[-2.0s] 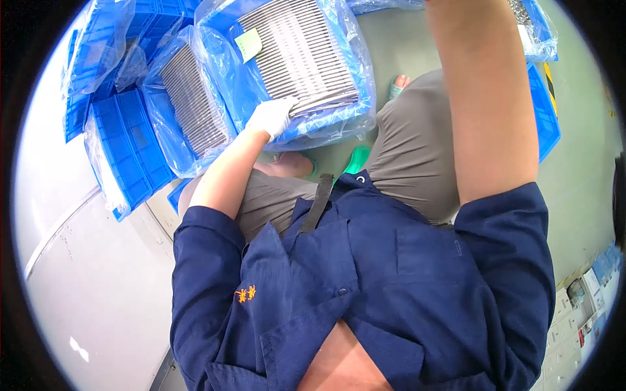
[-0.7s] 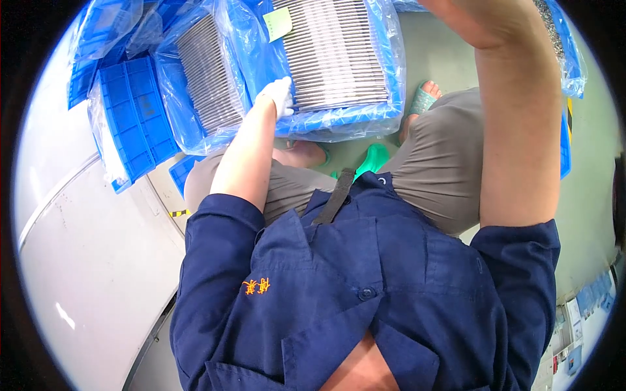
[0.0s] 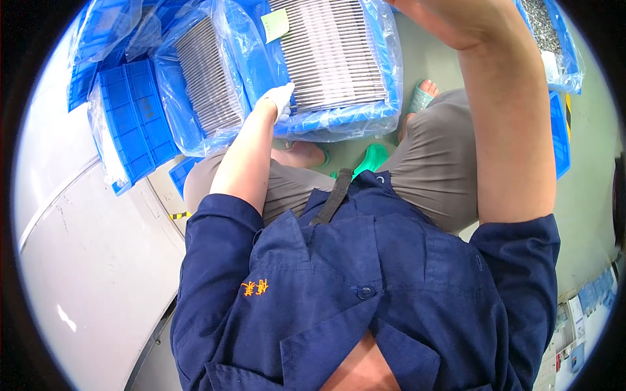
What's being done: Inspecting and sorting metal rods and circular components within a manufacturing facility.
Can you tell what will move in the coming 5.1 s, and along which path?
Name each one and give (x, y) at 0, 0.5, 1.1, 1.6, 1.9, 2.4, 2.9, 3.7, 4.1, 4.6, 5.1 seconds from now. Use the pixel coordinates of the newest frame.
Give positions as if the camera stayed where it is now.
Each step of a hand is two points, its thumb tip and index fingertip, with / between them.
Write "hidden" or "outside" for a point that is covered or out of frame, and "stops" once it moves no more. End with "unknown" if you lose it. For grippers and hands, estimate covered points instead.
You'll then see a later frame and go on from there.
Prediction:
left hand: (292, 83)/(292, 97) (297, 103)/(294, 104) (287, 106)/(288, 106) (297, 105)/(294, 108) (301, 93)/(299, 103) (333, 91)/(331, 79) (356, 102)/(354, 98) (352, 79)/(351, 78) (344, 90)/(345, 83) (297, 104)/(293, 108) (308, 108)/(301, 115)
right hand: outside outside outside outside outside outside (261, 17)/outside (256, 4)/outside (253, 1)/outside (305, 40)/(292, 16) (294, 50)/(283, 22)

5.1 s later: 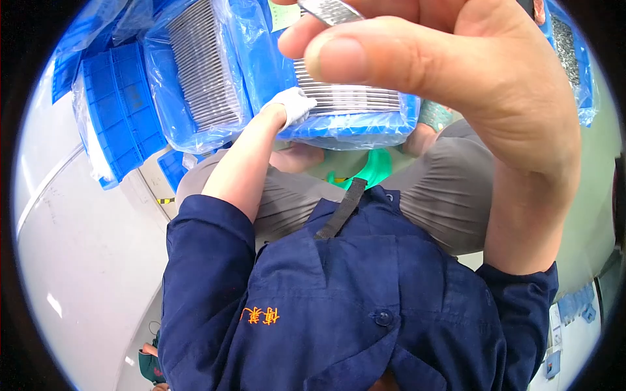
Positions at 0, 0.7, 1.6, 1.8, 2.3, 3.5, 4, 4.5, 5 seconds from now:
metal ring gauge: (331, 11) (350, 23) (320, 24) (319, 24) (310, 31) (329, 11) (347, 43) (346, 55) (276, 180)
left hand: (313, 107)/(305, 114) (385, 97)/(381, 93) (307, 91)/(295, 98) (309, 88)/(297, 98) (325, 89)/(320, 86) (343, 89)/(340, 85) (378, 99)/(370, 91) (368, 97)/(361, 89) (230, 65)/(226, 51)
right hand: (349, 102)/(325, 38) (347, 97)/(322, 40) (339, 109)/(316, 41) (339, 107)/(311, 38) (340, 99)/(311, 31) (304, 43)/outside (345, 98)/(313, 32) (350, 108)/(316, 38) (259, 229)/(263, 218)

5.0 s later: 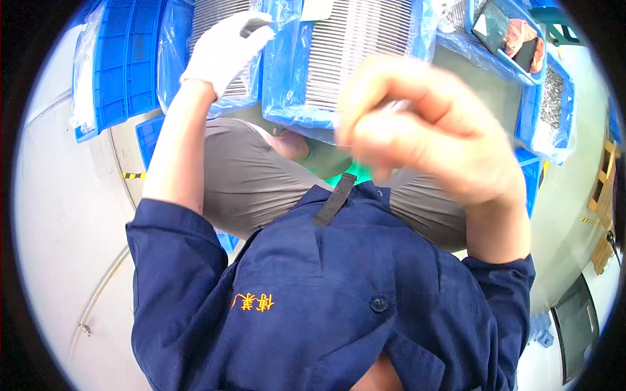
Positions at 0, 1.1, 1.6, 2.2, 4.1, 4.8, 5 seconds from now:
metal ring gauge: (394, 108) outside outside hidden hidden (467, 23) (465, 11)
bunch of steel rods: hidden hidden hidden (232, 48) (376, 48) (355, 1) outside
left hand: (268, 34)/(265, 21) (150, 85)/(147, 75) (200, 70)/(200, 51) (206, 61)/(211, 44) (295, 24)/(343, 26) (337, 50)/(357, 69) (328, 40)/(337, 53)
right hand: (369, 144)/(346, 149) outside outside (384, 164)/(367, 145) outside outside (403, 53)/(372, 16)

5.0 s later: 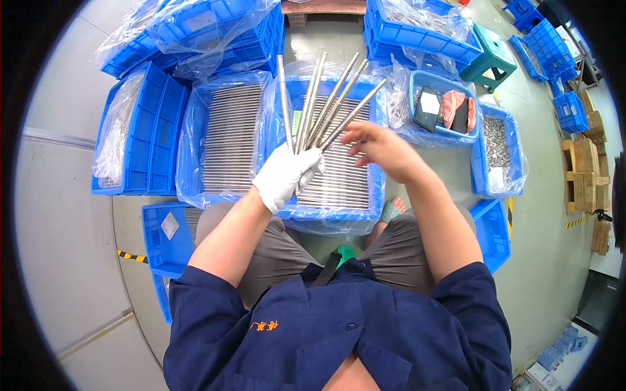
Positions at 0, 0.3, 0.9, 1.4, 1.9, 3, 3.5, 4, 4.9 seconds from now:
metal ring gauge: (395, 110) (390, 98) (380, 106) (405, 111) (402, 123) (392, 134) (396, 118) (385, 140) (387, 138)
bunch of steel rods: (318, 115) (312, 120) (315, 123) (326, 131) (324, 135) (333, 151) (347, 170) (345, 171) (351, 173)
left hand: (319, 147)/(324, 155) (312, 155)/(315, 167) (311, 158)/(313, 168) (312, 163)/(314, 170) (309, 167)/(308, 173) (312, 169)/(306, 188) (323, 183)/(319, 198) (325, 187)/(320, 200) (333, 194)/(322, 207)
right hand: (363, 150)/(341, 129) (385, 101)/(375, 89) (381, 115)/(371, 92) (404, 124)/(392, 98) (399, 138)/(390, 110) (391, 146)/(380, 124) (396, 130)/(385, 114) (382, 153)/(373, 135) (382, 153)/(372, 130)

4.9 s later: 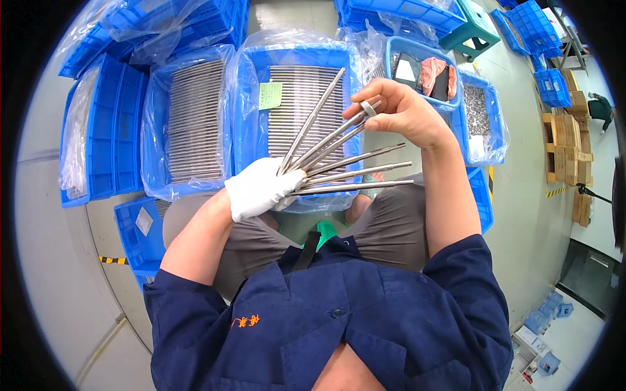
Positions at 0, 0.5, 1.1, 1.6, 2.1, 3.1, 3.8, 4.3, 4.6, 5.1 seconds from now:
metal ring gauge: (368, 109) (379, 98) (362, 118) (413, 64) (428, 65) (408, 71) (403, 75) (397, 77) (402, 75) (398, 69)
bunch of steel rods: (328, 149) (342, 176) (340, 178) (326, 148) (285, 120) (308, 145) hidden hidden hidden hidden
left hand: (309, 175)/(298, 189) (317, 196)/(309, 207) (322, 199)/(310, 205) (316, 195)/(325, 189) (262, 132)/(259, 126) (307, 151)/(309, 137) (306, 163)/(306, 161) (311, 156)/(299, 132) (311, 159)/(295, 132) (285, 138)/(273, 141)
right hand: (363, 125)/(351, 100) (379, 107)/(363, 90) (363, 136)/(350, 115) (413, 70)/(403, 56) (437, 64)/(420, 48) (421, 63)/(405, 49) (415, 67)/(397, 54) (411, 63)/(391, 49) (410, 69)/(393, 56) (402, 69)/(379, 52)

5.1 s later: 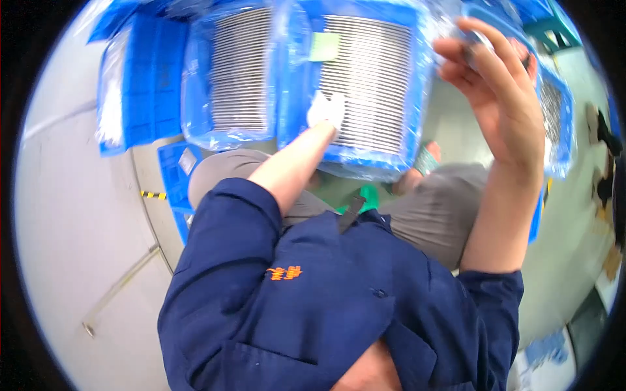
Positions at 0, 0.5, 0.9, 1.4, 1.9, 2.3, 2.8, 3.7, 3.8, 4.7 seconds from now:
metal ring gauge: (475, 47) (425, 44) (406, 45) (387, 49) (381, 51) (390, 53) hidden hidden hidden hidden
bunch of steel rods: hidden hidden hidden (250, 70) (248, 78) (225, 75) (271, 26) (394, 71) (398, 74) (324, 37)
left hand: (339, 94)/(326, 95) (230, 52)/(228, 38) (226, 73)/(234, 58) (228, 79)/(233, 66) (228, 93)/(230, 87) (214, 94)/(212, 93) (293, 68)/(289, 76) (332, 69)/(363, 81) (351, 82)/(379, 106) (326, 89)/(328, 94)
right hand: (481, 49)/(452, 20) (427, 48)/(410, 29) (403, 46)/(395, 33) (376, 51)/(375, 42) (373, 56)/(373, 46) (382, 59)/(380, 49) (358, 65)/(350, 58) (380, 44)/(380, 47) (383, 47)/(379, 49) (384, 94)/(356, 82)

